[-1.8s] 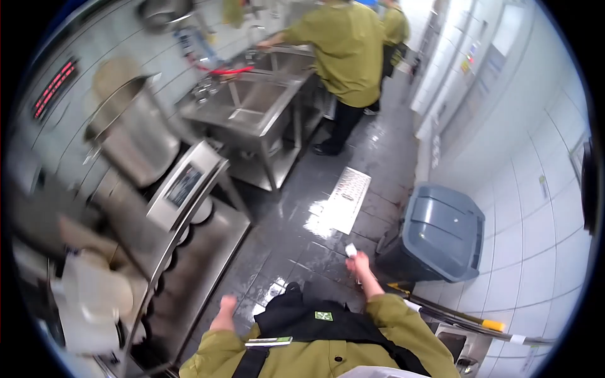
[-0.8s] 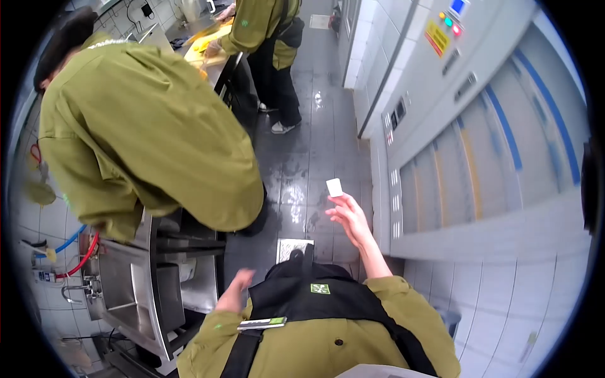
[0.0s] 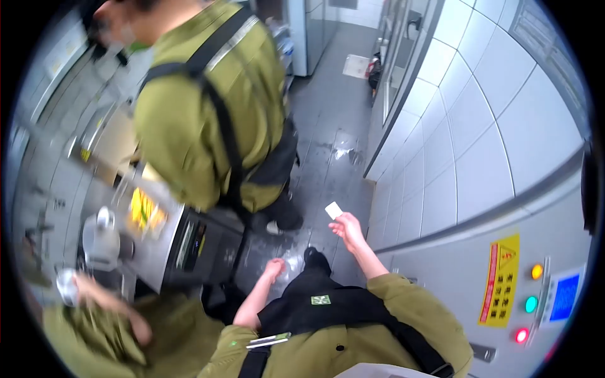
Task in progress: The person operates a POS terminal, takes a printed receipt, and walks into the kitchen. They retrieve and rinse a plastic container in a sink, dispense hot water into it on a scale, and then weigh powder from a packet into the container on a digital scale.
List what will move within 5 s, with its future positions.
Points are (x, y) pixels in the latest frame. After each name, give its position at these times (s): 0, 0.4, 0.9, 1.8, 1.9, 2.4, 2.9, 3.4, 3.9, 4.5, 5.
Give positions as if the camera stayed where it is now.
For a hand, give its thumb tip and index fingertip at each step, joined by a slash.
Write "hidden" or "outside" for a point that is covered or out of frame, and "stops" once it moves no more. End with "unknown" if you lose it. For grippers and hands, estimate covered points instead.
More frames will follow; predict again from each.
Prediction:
small white paper label: (334, 210) (361, 129) (288, 93) (271, 109) (270, 118) (265, 154) (250, 170) (241, 173) hidden hidden hidden
stainless steel fridge door: hidden hidden (258, 121) (247, 119) (248, 120) (246, 126) (260, 125) (268, 133) (268, 135) (268, 151) (269, 155)
left hand: (283, 260)/(285, 261) (331, 137)/(333, 140) (246, 113)/(248, 117) (242, 111)/(244, 120) (244, 112)/(245, 121) (253, 112)/(252, 120) (266, 113)/(262, 118) (276, 121)/(272, 126) (276, 123)/(272, 126) (280, 139)/(275, 144) (286, 143)/(280, 145)
right hand: (338, 217)/(336, 215) (363, 131)/(361, 131) (292, 92)/(291, 94) (274, 105)/(273, 107) (275, 114)/(273, 117) (269, 150)/(263, 154) (258, 169)/(251, 172) (250, 174)/(241, 173) (245, 178)/(243, 180) (246, 174)/(243, 173) (248, 171)/(245, 170)

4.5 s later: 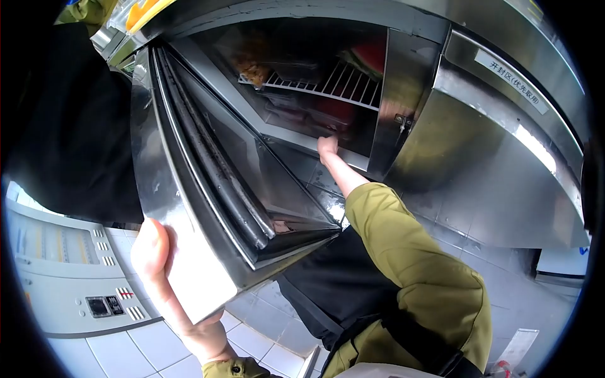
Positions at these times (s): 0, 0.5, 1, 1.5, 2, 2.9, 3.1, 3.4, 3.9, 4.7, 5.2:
stainless steel fridge door: (225, 184) (221, 187) (226, 180) (218, 115) (219, 42) hidden hidden hidden hidden hidden hidden
left hand: (128, 234)/(142, 213) (166, 257)/(158, 230) (160, 238)/(166, 210) (232, 178)/(216, 153) (348, 42)/(381, 58) (192, 358)/(198, 357) (142, 333)/(147, 334) (66, 240)/(70, 241) (86, 201)/(87, 203) unknown
right hand: (322, 138)/(333, 133) (331, 142)/(338, 135) (343, 128)/(347, 127) (351, 179)/(349, 182) (441, 280)/(434, 273) unknown

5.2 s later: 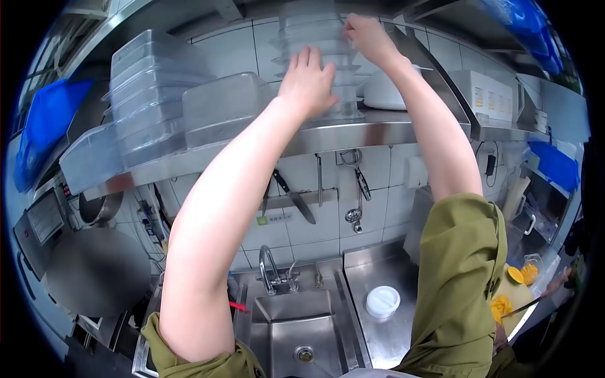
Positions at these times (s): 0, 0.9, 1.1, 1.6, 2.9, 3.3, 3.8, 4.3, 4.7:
clear square plastic container: (310, 19) outside hidden hidden (72, 337) (119, 333) (157, 308) (158, 316) (159, 315)
left hand: (328, 91)/(327, 64) (274, 120)/(264, 84) (128, 170)/(113, 141) unknown
right hand: (349, 31)/(348, 27) outside unknown

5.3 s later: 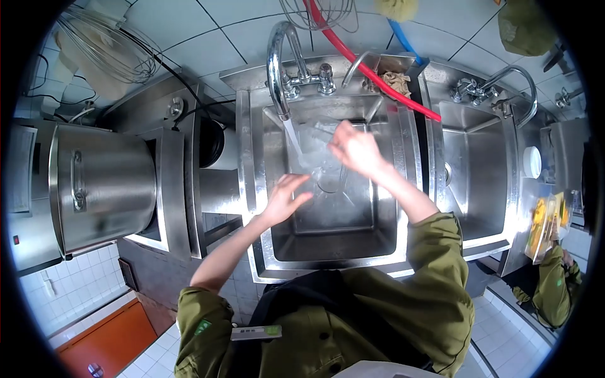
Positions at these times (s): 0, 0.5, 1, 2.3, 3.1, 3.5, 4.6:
clear square plastic container: (319, 151) (291, 159) (312, 152) (162, 328) (177, 332) (142, 317) (109, 277)
chrome faucet handle: (326, 76) (326, 76) (327, 75) (189, 220) hidden hidden hidden
left hand: (308, 188)/(307, 175) (274, 176)/(276, 171) (308, 141)/(306, 138) (145, 327)/(143, 311) (173, 330)/(175, 332) (139, 317)/(138, 316) (108, 284)/(108, 284)
right hand: (334, 147)/(341, 142) (347, 163)/(352, 158) (320, 84)/(331, 67) (202, 245)/(206, 237) (104, 279)/(106, 276) (72, 266)/(74, 260) (62, 218)/(64, 218)

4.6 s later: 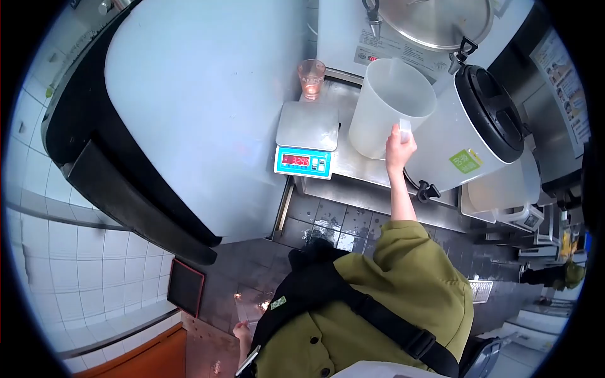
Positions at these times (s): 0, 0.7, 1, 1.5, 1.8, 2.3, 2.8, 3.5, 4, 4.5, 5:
clear square plastic container: (251, 307) (236, 295) (232, 288) (235, 274) (238, 284) hidden hidden (327, 279) (309, 202) (297, 155) (327, 105)
translucent white plastic pitcher: (389, 109) (386, 110) (386, 110) (386, 110) (386, 110) (396, 154) (507, 276) (537, 196) hidden hidden hidden
blue digital scale: (307, 139) (309, 139) (307, 141) (307, 141) (307, 141) (307, 141) (307, 141) (307, 141) (307, 136) (323, 140) (357, 120)
left hand: (245, 322)/(243, 323) (232, 302)/(232, 304) (232, 296)/(230, 296) (231, 286)/(230, 287) (236, 296)/(235, 296) (244, 267)/(242, 269) (302, 241)/(297, 245) (326, 303)/(321, 301) (301, 251)/(298, 247) (284, 189)/(280, 184) (310, 127)/(309, 121)
right hand: (394, 125)/(393, 131) (329, 137)/(339, 143) (352, 148)/(367, 142) (385, 151)/(404, 150) (370, 144)/(389, 143) (419, 188)/(413, 193) (519, 286)/(511, 288) (533, 230)/(530, 229) (319, 154)/(317, 144) (297, 142)/(296, 126) (330, 114)/(332, 101)

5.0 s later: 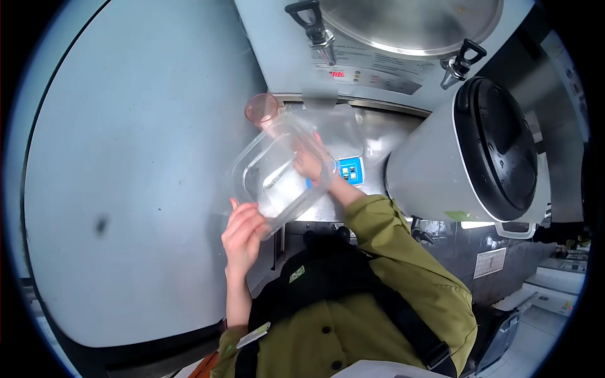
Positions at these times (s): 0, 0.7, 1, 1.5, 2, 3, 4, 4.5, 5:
clear square plastic container: (283, 174) (327, 129) stops
blue digital scale: (331, 149) (330, 164) stops
black hot water tap lever: (305, 15) (305, 15) (305, 15) (305, 15) (305, 15) (303, 20) (308, 39) stops
left hand: (266, 224)/(261, 220) (292, 163)/(296, 137) (275, 162)/(278, 152) (266, 157)/(270, 151) unknown
right hand: (297, 158)/(294, 141) (372, 181)/(373, 171) (361, 199)/(357, 181) (361, 161)/(363, 138) unknown

